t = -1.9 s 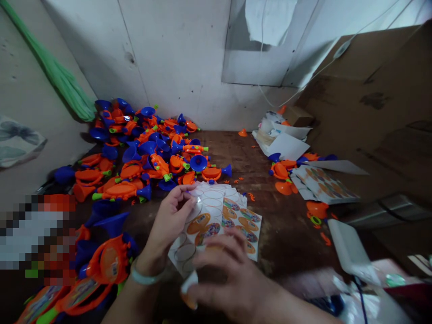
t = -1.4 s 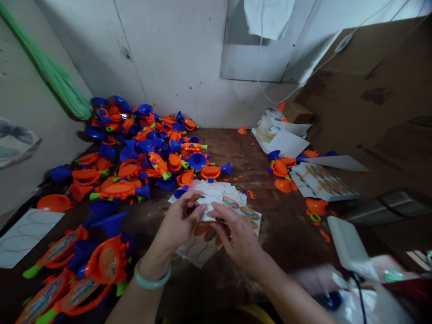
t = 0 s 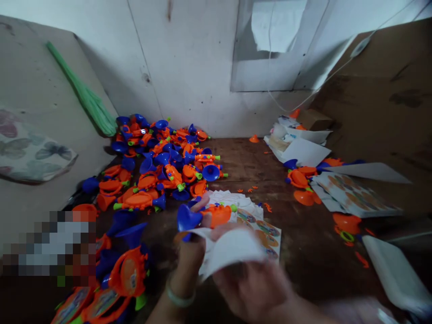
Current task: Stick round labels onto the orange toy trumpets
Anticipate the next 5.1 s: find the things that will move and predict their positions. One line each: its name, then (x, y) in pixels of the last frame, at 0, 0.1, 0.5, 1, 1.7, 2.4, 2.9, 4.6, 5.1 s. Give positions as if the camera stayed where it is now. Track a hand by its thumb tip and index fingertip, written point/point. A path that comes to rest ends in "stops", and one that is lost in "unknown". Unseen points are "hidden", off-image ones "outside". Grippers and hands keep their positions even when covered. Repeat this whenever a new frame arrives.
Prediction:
orange toy trumpet with blue bell: (207, 220) (206, 222) (199, 236) (201, 233) (202, 234) (223, 211) (189, 231) outside outside
orange toy trumpet with blue bell: (130, 272) (130, 272) (130, 272) (130, 272) (130, 272) (130, 272) (130, 272) (130, 272) outside
orange toy trumpet with blue bell: (87, 256) (87, 256) (87, 256) (87, 256) (87, 256) (87, 256) (87, 256) (87, 256) (58, 304)
orange oval label: (203, 236) (211, 238) (207, 240) (207, 239) (209, 239) (219, 214) hidden hidden hidden
oval cartoon label: (233, 248) (256, 188) (239, 182) (238, 180) (238, 175) (271, 166) (193, 245) outside hidden
right hand: (218, 251)/(239, 222) (226, 237)/(257, 198) (217, 232)/(252, 194) (217, 233)/(253, 196) (221, 217)/(225, 210) (225, 212)/(270, 185) (202, 228)/(208, 226) (180, 246)/(180, 215) outside/(99, 281)

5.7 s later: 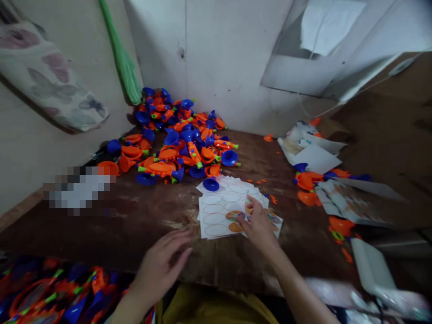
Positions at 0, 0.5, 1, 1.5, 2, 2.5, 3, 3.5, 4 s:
mostly used oval label sheet: (221, 216) (226, 219) (234, 236) (240, 236) (247, 223) (246, 231) (253, 214) (253, 207) (240, 212)
oval cartoon label: (235, 216) (234, 218) (238, 235) (239, 230) (240, 231) (235, 231) (244, 201) (245, 210) hidden
orange oval label: (236, 228) (237, 230) (246, 247) (247, 245) (249, 236) (244, 239) (244, 224) (240, 223) (235, 221)
left hand: (182, 246)/(186, 240) (219, 227)/(222, 212) (228, 215)/(224, 196) (224, 205)/(216, 190) (223, 206)/(217, 187) (224, 202)/(216, 189) (213, 193)/(207, 178) (215, 194)/(210, 182) (222, 192)/(213, 186)
right hand: (236, 214)/(242, 198) (240, 217)/(241, 207) (245, 228)/(239, 222) (252, 227)/(245, 232) (247, 224)/(246, 218) (247, 231)/(243, 228) (247, 224)/(261, 201) (244, 224)/(258, 207) (251, 228)/(253, 229)

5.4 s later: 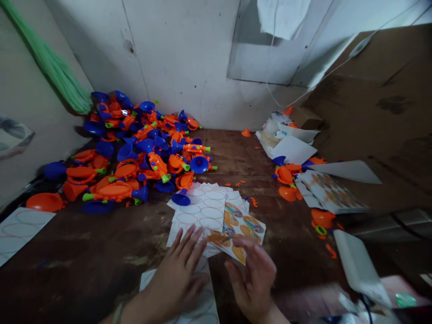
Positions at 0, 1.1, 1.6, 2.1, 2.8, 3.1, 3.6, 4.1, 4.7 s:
orange toy trumpet with blue bell: (115, 190) (115, 190) (115, 192) (166, 268) (159, 258) (160, 251) (161, 247) (158, 247) (153, 249)
mostly used oval label sheet: (186, 293) (202, 216) (198, 208) stops
oval cartoon label: hidden (269, 212) (243, 207) (185, 198) (206, 193) (203, 193) (201, 189) (197, 187) (199, 193)
orange oval label: (220, 239) (252, 210) (229, 229) (158, 288) (169, 259) (169, 255) (172, 251) (170, 249) (164, 252)
left hand: (200, 270)/(207, 244) (199, 252)/(197, 213) (121, 200)/(124, 186) (185, 248)/(169, 212) (165, 278)/(151, 229) (168, 270)/(155, 237) (167, 266)/(151, 240) (166, 262)/(151, 238) (159, 256)/(144, 247)
right hand: (231, 261)/(247, 245) (247, 232)/(275, 220) unknown

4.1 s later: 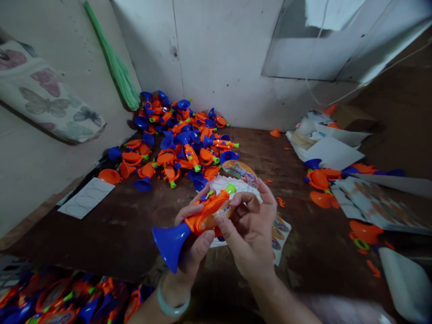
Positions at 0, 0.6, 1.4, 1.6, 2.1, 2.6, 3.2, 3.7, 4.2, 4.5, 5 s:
orange toy trumpet with blue bell: (207, 215) (204, 215) (204, 214) (204, 213) (204, 211) (196, 214) (204, 211) (203, 209) (201, 210) (190, 218) (132, 220)
sheet of orange oval labels: (279, 235) (279, 235) (279, 235) (279, 235) (279, 235) (279, 235) (279, 235) (279, 235) (279, 235) (279, 235) (263, 228)
oval cartoon label: (240, 172) (244, 175) (241, 167) (240, 169) (219, 169) (162, 221) (208, 214) (207, 213) (206, 214) (194, 219) (166, 219)
orange oval label: (216, 218) (212, 219) (212, 219) (211, 218) (205, 215) hidden hidden hidden hidden hidden hidden
left hand: (209, 230)/(197, 209) (205, 224)/(194, 214) (206, 224)/(196, 214) (206, 223)/(195, 212) (209, 213)/(192, 187) (209, 230)/(192, 199) (206, 230)/(195, 197) (202, 219)/(196, 196) (201, 224)/(193, 202) (188, 228)/(183, 213) (167, 233)/(163, 213)
right hand: (220, 214)/(254, 181) (228, 208)/(261, 186) (223, 198)/(251, 169) (221, 200)/(250, 171) (209, 205)/(228, 174) (177, 282)/(190, 211) (214, 203)/(221, 200) (214, 203)/(219, 202) (218, 196)/(222, 189) (239, 192)/(259, 174) (274, 222)/(273, 211)

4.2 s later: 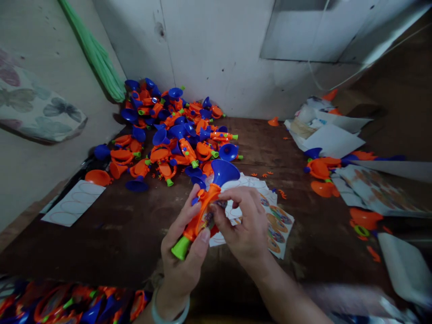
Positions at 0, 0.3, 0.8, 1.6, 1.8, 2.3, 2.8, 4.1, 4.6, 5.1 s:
orange toy trumpet with blue bell: (203, 214) (191, 222) (126, 224) stops
sheet of orange oval labels: (276, 226) (276, 226) (266, 223) (330, 253) (353, 242) (289, 224) (277, 263) hidden (230, 227) (210, 233)
oval cartoon label: (209, 217) (195, 222) (165, 222) (124, 222) stops
orange oval label: hidden hidden hidden hidden hidden hidden hidden hidden (188, 279) (179, 275)
oval cartoon label: hidden hidden hidden hidden hidden hidden hidden hidden (202, 259) (218, 231)
left hand: (204, 228)/(194, 205) (190, 233)/(182, 218) (167, 236)/(160, 216) (274, 223)/(300, 212) (247, 204)/(244, 180) (232, 226)/(227, 201) (233, 238)/(244, 241) (203, 214)/(206, 218) (219, 205)/(215, 205) (173, 167)/(165, 162)
right hand: (221, 197)/(226, 189) (242, 189)/(263, 168) (276, 215)/(275, 204) (294, 207)/(276, 207) (307, 212)/(309, 198) (264, 223)/(266, 206) (244, 232)/(232, 230) (223, 221)/(242, 196) (204, 286)/(188, 290) (199, 285)/(186, 287)

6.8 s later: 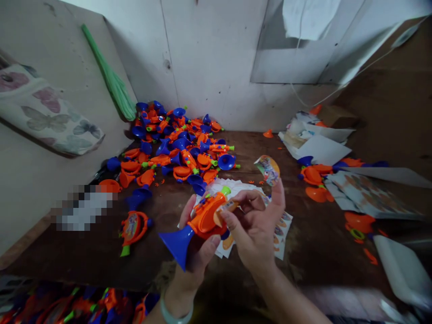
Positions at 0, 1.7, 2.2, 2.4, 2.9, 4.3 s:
orange toy trumpet with blue bell: (208, 217) (205, 213) (219, 193) (199, 209) (197, 212) (196, 210)
orange oval label: (224, 212) (212, 218) (221, 200) hidden hidden hidden
oval cartoon label: (268, 168) (258, 166) (265, 160) (202, 190) (207, 216) (205, 218)
left hand: (217, 231)/(191, 196) (206, 225)/(191, 204) (203, 215)/(207, 203) (218, 238)/(199, 204) (201, 231)/(187, 201) (201, 230)/(188, 207)
right hand: (227, 211)/(273, 177) (222, 203)/(264, 173) (230, 191)/(266, 167) (200, 233)/(227, 187) (207, 215)/(218, 204) (215, 197)/(215, 201)

